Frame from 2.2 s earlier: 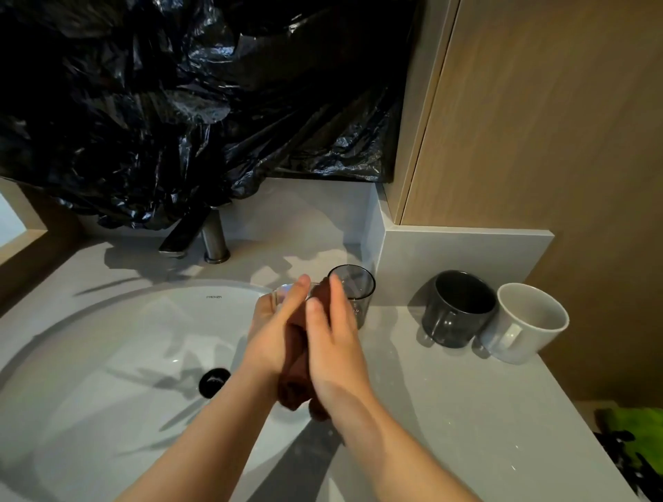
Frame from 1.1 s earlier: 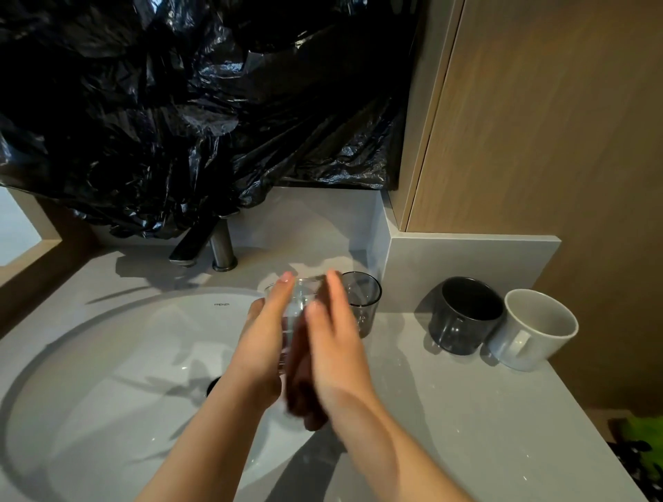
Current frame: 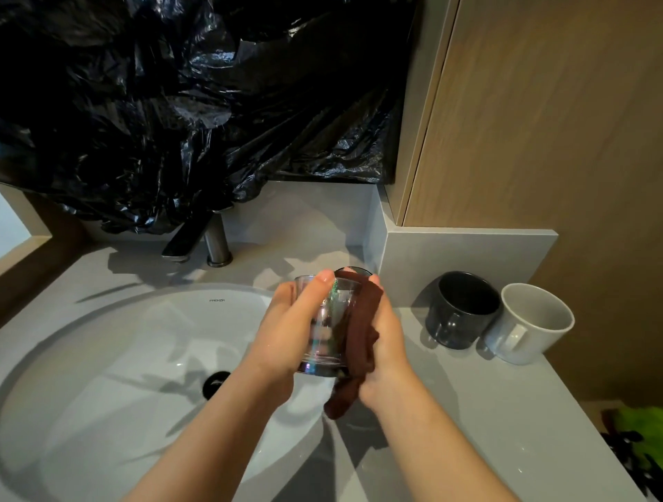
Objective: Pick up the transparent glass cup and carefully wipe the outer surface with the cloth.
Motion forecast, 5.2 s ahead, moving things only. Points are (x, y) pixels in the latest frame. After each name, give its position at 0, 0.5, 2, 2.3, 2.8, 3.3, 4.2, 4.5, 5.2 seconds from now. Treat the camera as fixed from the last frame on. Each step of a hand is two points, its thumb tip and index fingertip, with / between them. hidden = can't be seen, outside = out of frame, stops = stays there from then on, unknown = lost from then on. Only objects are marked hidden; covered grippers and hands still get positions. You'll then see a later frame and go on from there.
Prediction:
clear iridescent glass cup: (325, 327) (319, 326) (310, 303) (321, 315) (310, 319) (308, 297) (305, 317) (312, 321) (316, 321)
brown cloth: (358, 333) (353, 333) (316, 348) (358, 317) (336, 326) (313, 329) (317, 330) (335, 330) (358, 322)
left hand: (329, 269)/(329, 284) (309, 265)/(341, 294) (318, 271)/(320, 288) (309, 258)/(335, 283) (306, 258)/(319, 281) (297, 260)/(311, 282) (304, 263)/(318, 276) (308, 269)/(313, 277) (305, 273)/(319, 278)
right hand: (358, 265)/(313, 276) (353, 271)/(316, 283) (332, 288)/(335, 264) (362, 258)/(337, 266) (340, 255)/(330, 259) (315, 270)/(325, 251) (322, 272)/(327, 263) (335, 267)/(330, 270) (353, 266)/(336, 275)

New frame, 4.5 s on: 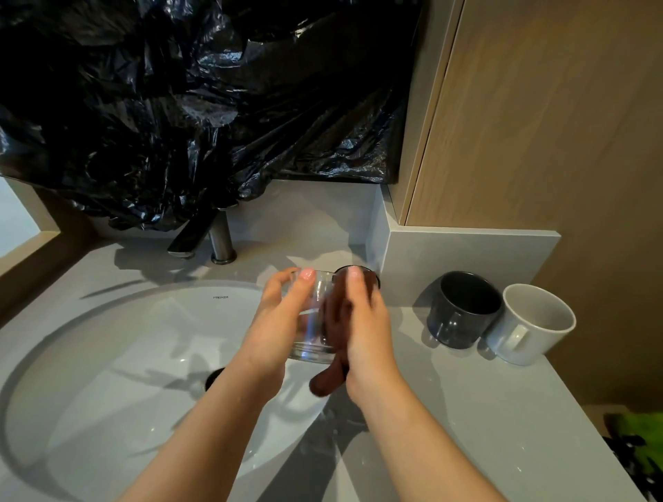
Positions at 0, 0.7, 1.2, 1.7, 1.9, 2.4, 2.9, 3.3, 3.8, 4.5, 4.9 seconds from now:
clear iridescent glass cup: (314, 317) (318, 317) (319, 301) (297, 332) (333, 332) (299, 330) (295, 316) (308, 329) (308, 341) (311, 328) (306, 337)
brown cloth: (337, 326) (360, 319) (364, 342) (326, 344) (379, 350) (325, 335) (322, 336) (360, 335) (351, 340) (361, 337) (333, 346)
left hand: (311, 266)/(316, 273) (308, 269)/(322, 275) (322, 304)/(302, 236) (325, 294)/(316, 302) (335, 304)/(328, 292) (320, 292)/(306, 293) (294, 275)/(299, 286) (308, 286)/(309, 298) (314, 302)/(306, 311) (314, 286)/(310, 294) (323, 296)/(311, 309)
right hand: (338, 263)/(332, 267) (355, 263)/(338, 272) (348, 271)/(335, 270) (324, 300)/(313, 297) (338, 289)/(324, 304) (329, 288)/(315, 294) (334, 284)/(325, 269) (339, 279)/(315, 288) (321, 291)/(306, 291) (337, 278)/(317, 282) (332, 288)/(313, 281)

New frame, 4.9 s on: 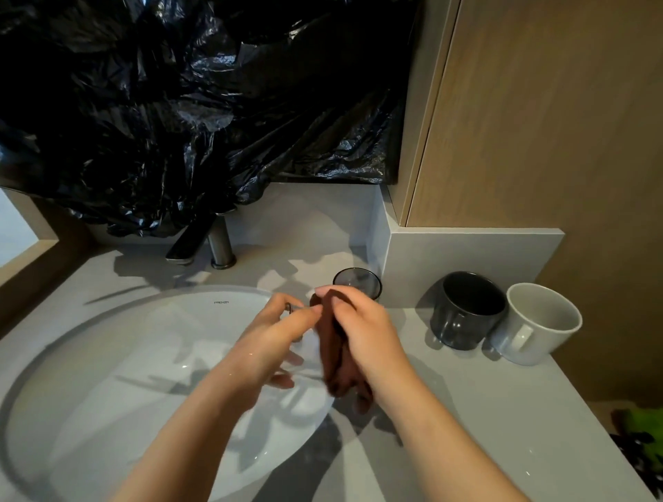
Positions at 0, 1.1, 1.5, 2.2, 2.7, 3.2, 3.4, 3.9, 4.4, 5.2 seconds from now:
clear iridescent glass cup: (308, 344) (306, 345) (298, 325) (312, 342) (308, 322) (291, 322) (310, 342) (302, 330) (319, 336) (324, 320)
brown cloth: (336, 352) (333, 353) (323, 370) (349, 342) (370, 301) (343, 320) (323, 349) (337, 349) (338, 354) (352, 364)
left hand: (324, 302)/(312, 315) (324, 307)/(312, 304) (309, 287)/(273, 279) (311, 290)/(338, 311) (292, 289)/(307, 305) (285, 286)/(303, 306) (313, 300)/(322, 325) (307, 290)/(329, 319) (340, 298)/(318, 303) (308, 291)/(323, 280)
right hand: (333, 293)/(314, 287) (333, 296)/(320, 279) (325, 314)/(321, 304) (333, 288)/(336, 292) (380, 246)/(411, 255) (310, 368)/(305, 301) (307, 385)/(290, 333) (333, 379)/(312, 321) (321, 381)/(289, 328) (314, 359)/(297, 311)

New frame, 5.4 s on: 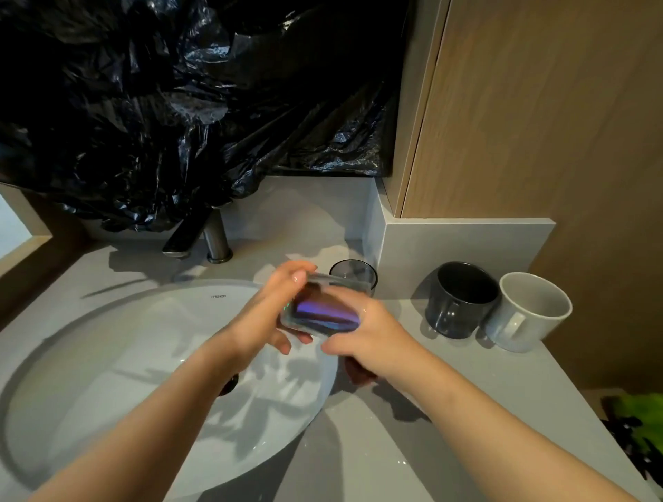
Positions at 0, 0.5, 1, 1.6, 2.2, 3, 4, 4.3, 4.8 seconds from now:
clear iridescent glass cup: (321, 306) (326, 302) (326, 306) (321, 335) (314, 347) (316, 338) (323, 359) (323, 355) (297, 333)
brown cloth: (334, 323) (350, 344) (358, 347) (353, 372) (347, 384) (318, 354) (365, 389) (373, 377) (356, 299)
left hand: (308, 267)/(323, 272) (322, 273)/(326, 260) (322, 292)/(325, 263) (309, 314)/(315, 297) (304, 323)/(311, 310) (304, 290)/(311, 320) (324, 396)/(333, 335) (327, 388)/(330, 328) (316, 352)/(301, 314)
right hand: (324, 340)/(304, 307) (311, 325)/(308, 283) (317, 326)/(309, 286) (320, 364)/(305, 326) (308, 385)/(289, 335) (308, 380)/(282, 338) (322, 391)/(302, 358) (330, 374)/(315, 352) (347, 304)/(345, 270)

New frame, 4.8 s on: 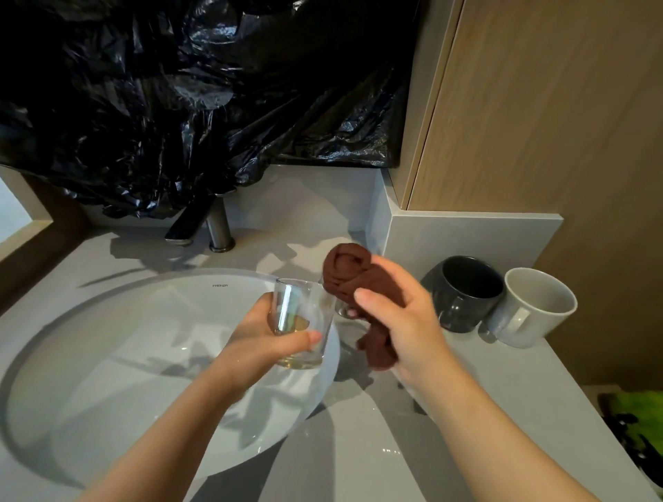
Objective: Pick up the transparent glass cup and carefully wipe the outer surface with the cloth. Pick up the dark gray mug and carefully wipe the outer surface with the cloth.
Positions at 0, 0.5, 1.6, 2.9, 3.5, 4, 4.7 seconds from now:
clear iridescent glass cup: (300, 323) (304, 304) (416, 299) (409, 291) stops
brown cloth: (363, 290) (396, 332) (469, 347) (441, 330) (490, 361) (486, 382) (382, 361)
dark gray mug: (466, 293) (466, 293) (466, 293) (466, 293) (468, 293) (467, 319) (313, 318)
left hand: (320, 342)/(305, 305) (321, 320)/(307, 285) (437, 325)/(397, 284) (399, 285)/(401, 284) (460, 310)/(457, 317) (441, 318)/(449, 346) (274, 300)/(278, 342)
right hand: (353, 295)/(352, 261) (389, 338)/(381, 320) (462, 342)/(464, 325) (430, 317)/(435, 297) (483, 341)/(490, 331) (479, 356)/(484, 349) (383, 335)/(393, 320)

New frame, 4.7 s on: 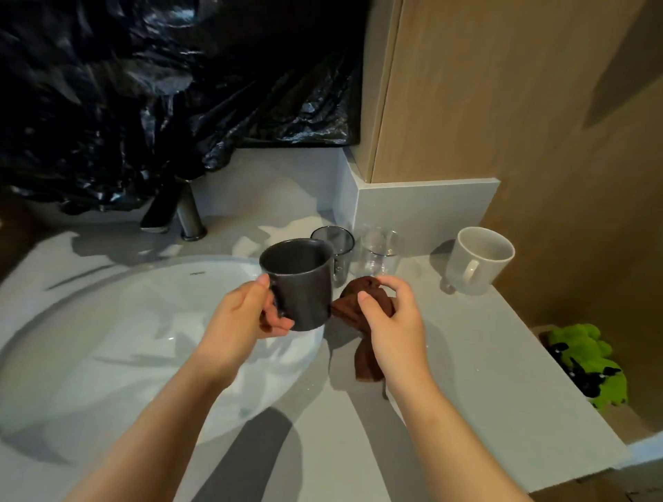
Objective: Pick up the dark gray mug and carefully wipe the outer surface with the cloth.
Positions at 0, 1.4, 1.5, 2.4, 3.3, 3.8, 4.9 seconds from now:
brown cloth: (362, 313) (254, 311) (252, 305) (232, 288) (199, 272) (220, 278) (197, 296)
dark gray mug: (298, 283) (182, 290) (190, 302) (197, 300) (177, 298) (189, 286) (180, 275)
left hand: (260, 271)/(269, 308) (181, 287)/(164, 315) (166, 273)/(165, 306) (182, 268)/(170, 295) (174, 254)/(159, 285) (176, 255)/(160, 284) (153, 237)/(166, 250)
right hand: (360, 291)/(368, 276) (254, 287)/(261, 276) (256, 280)/(268, 275) (234, 241)/(231, 212) (186, 288)/(164, 248) (233, 234)/(228, 196) (201, 259)/(203, 215)

